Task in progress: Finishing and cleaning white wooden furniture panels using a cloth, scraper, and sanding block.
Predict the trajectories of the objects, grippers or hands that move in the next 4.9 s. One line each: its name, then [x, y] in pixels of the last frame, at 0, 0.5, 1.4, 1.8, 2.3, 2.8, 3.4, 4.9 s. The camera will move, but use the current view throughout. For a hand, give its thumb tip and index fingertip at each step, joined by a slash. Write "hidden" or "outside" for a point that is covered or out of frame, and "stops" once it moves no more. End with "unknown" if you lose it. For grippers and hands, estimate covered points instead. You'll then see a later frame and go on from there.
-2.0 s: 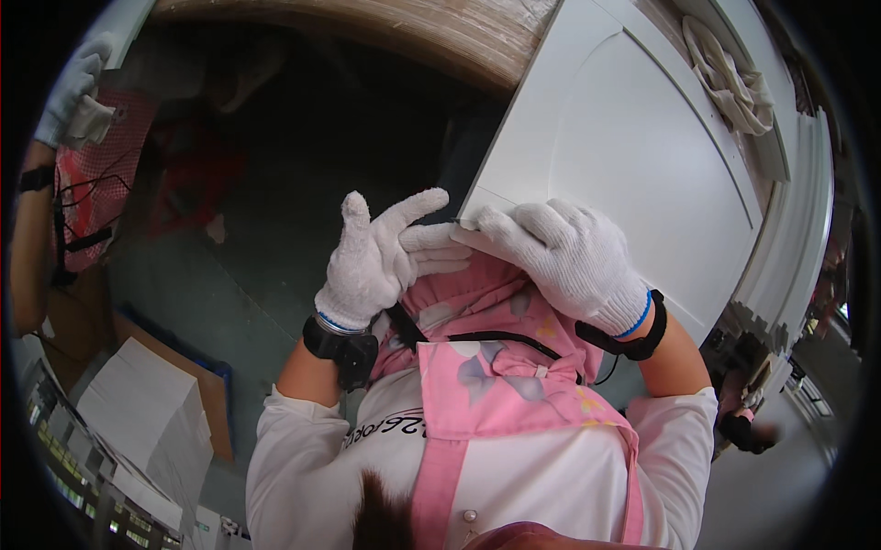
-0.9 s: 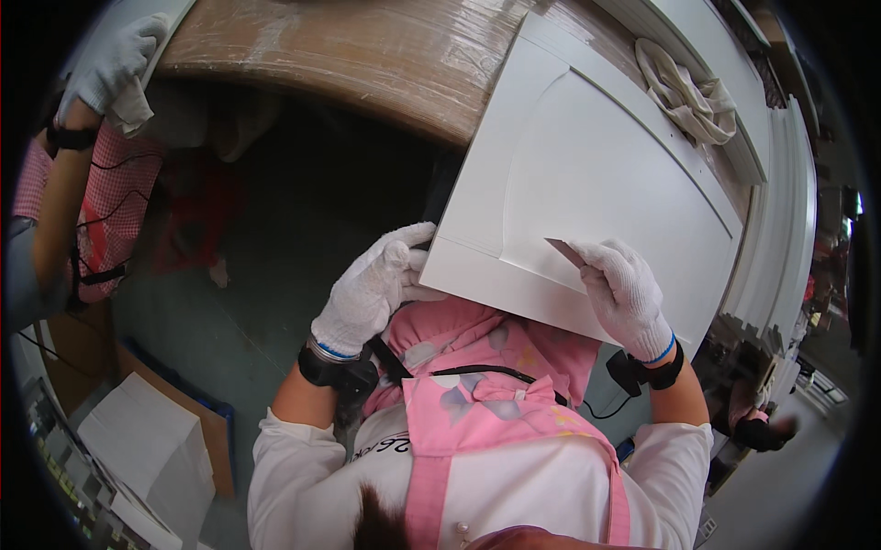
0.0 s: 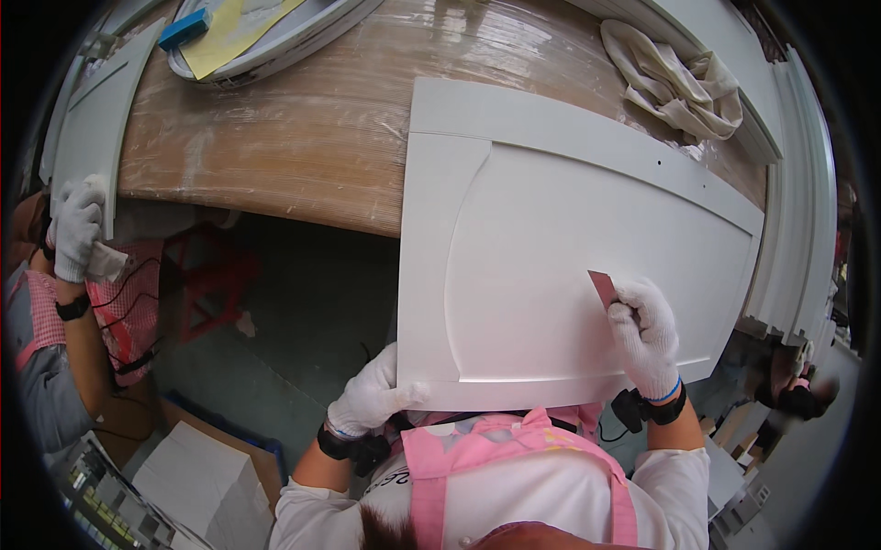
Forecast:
white cabinet door panel: [592, 261] [589, 271] [566, 291] [567, 294] [569, 297] [572, 297] [584, 300] [588, 295]
thin metal scraper blade: [604, 289] [596, 291] [651, 224] [671, 196] [662, 195] [717, 210] [700, 190] hidden
left hand: [426, 389]/[431, 350] [422, 337]/[423, 308] [411, 361]/[411, 323] [411, 357]/[412, 324] [410, 357]/[413, 325] [414, 351]/[413, 320] [416, 352]/[422, 324] [426, 353]/[427, 326]
right hand: [614, 311]/[610, 292] [607, 316]/[603, 295] [648, 201]/[669, 173] [643, 222]/[671, 191] [643, 228]/[667, 194] [688, 222]/[716, 203] [661, 195]/[687, 170] [393, 188]/[387, 140]

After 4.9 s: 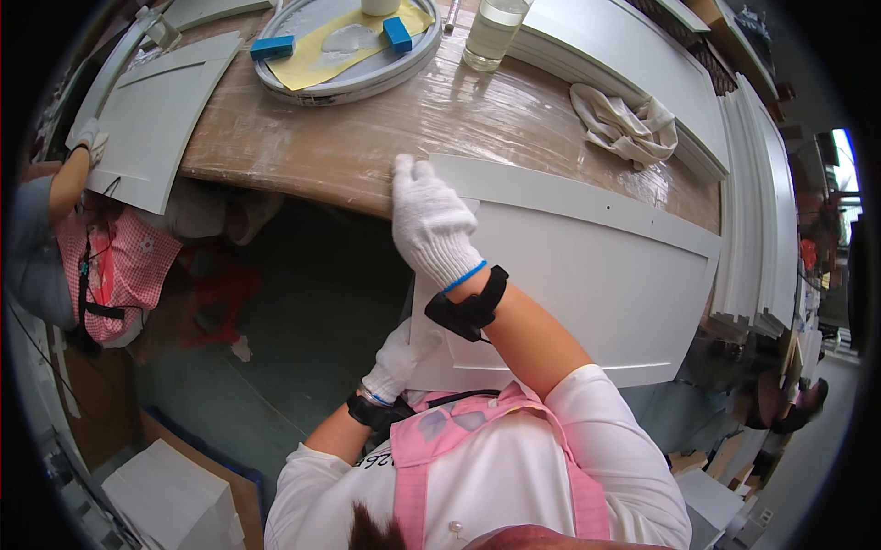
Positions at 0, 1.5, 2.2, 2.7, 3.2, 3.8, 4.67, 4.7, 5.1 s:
white cabinet door panel: [567, 286] [520, 275] [516, 273] [516, 276] [510, 271] [507, 272] [508, 271] [502, 268] [491, 260]
thin metal scraper blade: hidden [702, 229] [654, 225] [689, 268] [693, 281] [694, 265] [662, 325] [653, 338] [656, 340]
left hand: [436, 336]/[435, 319] [358, 323]/[362, 311] [348, 321]/[356, 314] [337, 323]/[346, 312] [334, 320]/[340, 309] [334, 320]/[339, 309] [327, 303]/[337, 297] [322, 305]/[334, 299] [311, 309]/[321, 300]
right hand: [425, 191]/[425, 157] [697, 242]/[693, 242] [661, 246]/[665, 232] [694, 280]/[695, 275] [688, 298]/[696, 281] [698, 280]/[702, 271] [669, 336]/[668, 325] [665, 349]/[663, 339] [662, 360]/[664, 346]

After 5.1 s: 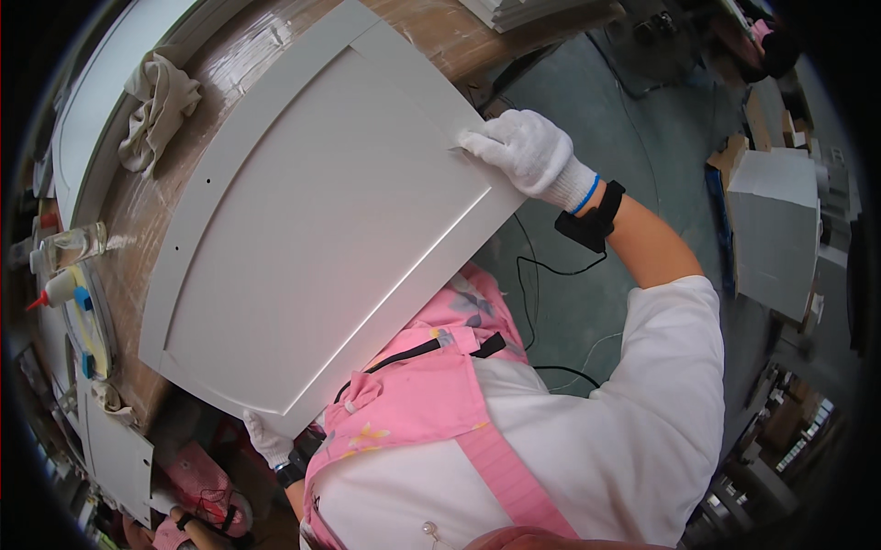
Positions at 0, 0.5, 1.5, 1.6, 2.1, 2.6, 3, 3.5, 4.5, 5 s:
white cabinet door panel: [314, 230] [316, 226] [316, 226] [313, 228] [314, 227] [314, 225] [315, 227] [318, 228] [291, 260] [265, 270]
thin metal scraper blade: [458, 147] [494, 188] [539, 171] [512, 183] [511, 186] [515, 182] [531, 172] [556, 114] [268, 145] [105, 231]
off-white cloth rag: [157, 113] [157, 113] [157, 113] [157, 113] [157, 113] [157, 113] [157, 113] [157, 113] [152, 117] [170, 199]
left hand: [247, 417]/[252, 401] [247, 414]/[249, 396] [245, 413]/[249, 394] [246, 414]/[248, 396] [246, 415]/[247, 396] [246, 413]/[249, 395] [247, 414]/[250, 395] [254, 419]/[254, 402] [254, 403]/[265, 381] [253, 394]/[260, 373]
right hand: [501, 154]/[477, 140] [514, 210]/[501, 185] [534, 195]/[527, 162] [531, 199]/[520, 168] [528, 202]/[519, 173] [527, 203]/[519, 173] [539, 188]/[535, 163] [561, 126]/[548, 123] [149, 97]/[162, 45] [137, 143]/[149, 151]

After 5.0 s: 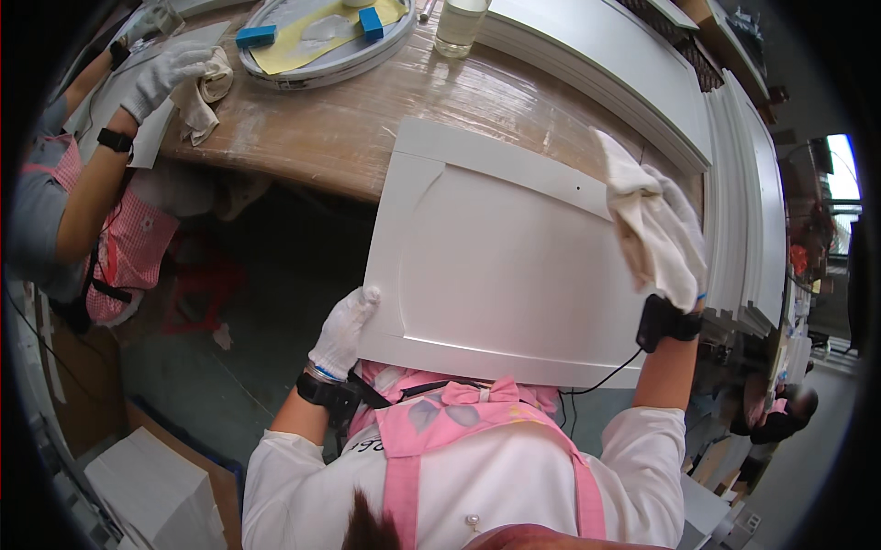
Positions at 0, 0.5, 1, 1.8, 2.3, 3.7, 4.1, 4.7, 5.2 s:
white cabinet door panel: [530, 268] [537, 265] [529, 266] [516, 286] [513, 280] [534, 278] [547, 276] [528, 247] [479, 233]
off-white cloth rag: [647, 227] [456, 337] [432, 310] [417, 168] [527, 207] [668, 350] [673, 375] [447, 244] [518, 198]
left hand: [371, 297]/[386, 289] [371, 288]/[392, 284] [359, 303]/[391, 280] [333, 308]/[375, 293] [326, 291]/[378, 273] [347, 290]/[370, 285] [361, 290]/[378, 281] [390, 300]/[408, 279] [395, 308]/[413, 290]
right hand: [662, 178]/[640, 171] [465, 334]/[432, 322] [424, 297]/[411, 271] [425, 145]/[424, 119] [552, 183]/[537, 166] [663, 362]/[674, 341] [677, 374]/[681, 374] [448, 299]/[430, 249] [534, 226]/[543, 185]

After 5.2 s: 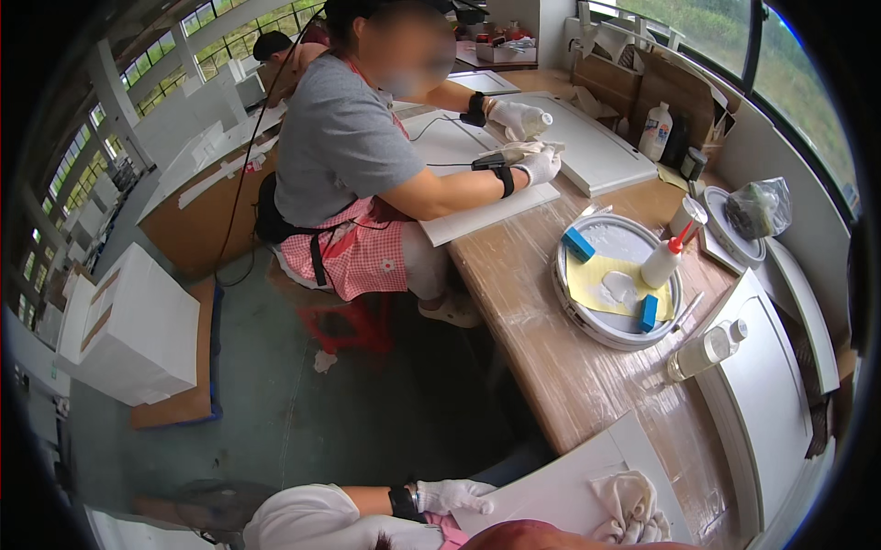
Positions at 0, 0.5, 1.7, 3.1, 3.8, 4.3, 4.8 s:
white cabinet door panel: [585, 509] [582, 507] [582, 503] [582, 539] [583, 539] outside outside
off-white cloth rag: [628, 506] [628, 506] [622, 507] outside outside outside outside
left hand: [494, 510]/[509, 505] [486, 510]/[505, 508] [486, 516]/[505, 513] [475, 492]/[489, 481] [469, 483]/[483, 473] [475, 487]/[489, 475] [478, 493]/[493, 484]
right hand: [623, 532]/[650, 512] [615, 531]/[642, 511] [624, 520]/[647, 500] outside outside outside outside

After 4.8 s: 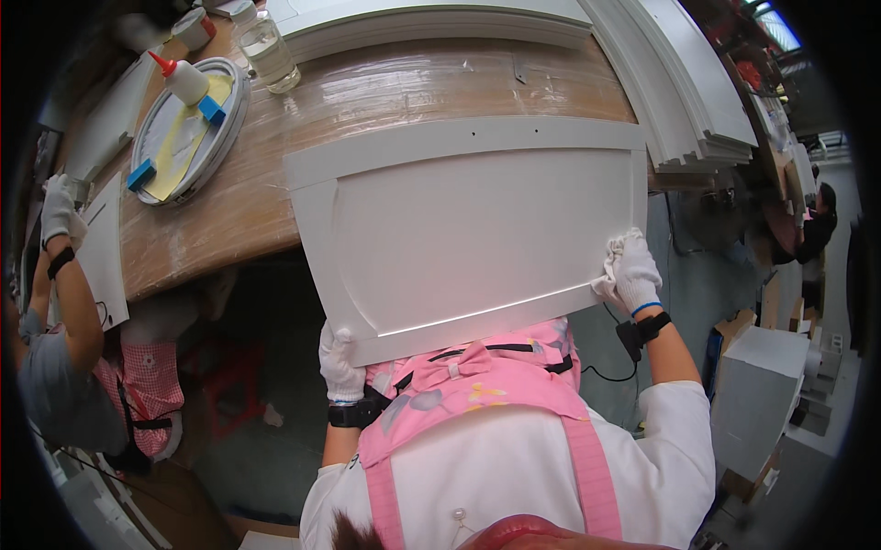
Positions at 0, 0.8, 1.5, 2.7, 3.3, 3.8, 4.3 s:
white cabinet door panel: [482, 236] [476, 236] [471, 236] [465, 240] stops
thin metal scraper blade: [519, 69] [519, 69] [519, 69] [517, 76] [517, 127] [516, 146] [509, 149]
off-white cloth rag: [614, 268] [548, 176] [498, 169] [554, 267] stops
left hand: [340, 333]/[343, 309] [341, 332]/[340, 308] [340, 333]/[341, 308] [325, 339]/[329, 324] [319, 344]/[329, 334] [315, 335]/[329, 333] [318, 332]/[335, 337]
right hand: [615, 251]/[625, 245] [532, 178]/[534, 154] [472, 179]/[476, 162] [518, 71]/[527, 71] [545, 126]/[538, 120] [540, 150]/[537, 146] [540, 155]/[534, 149]

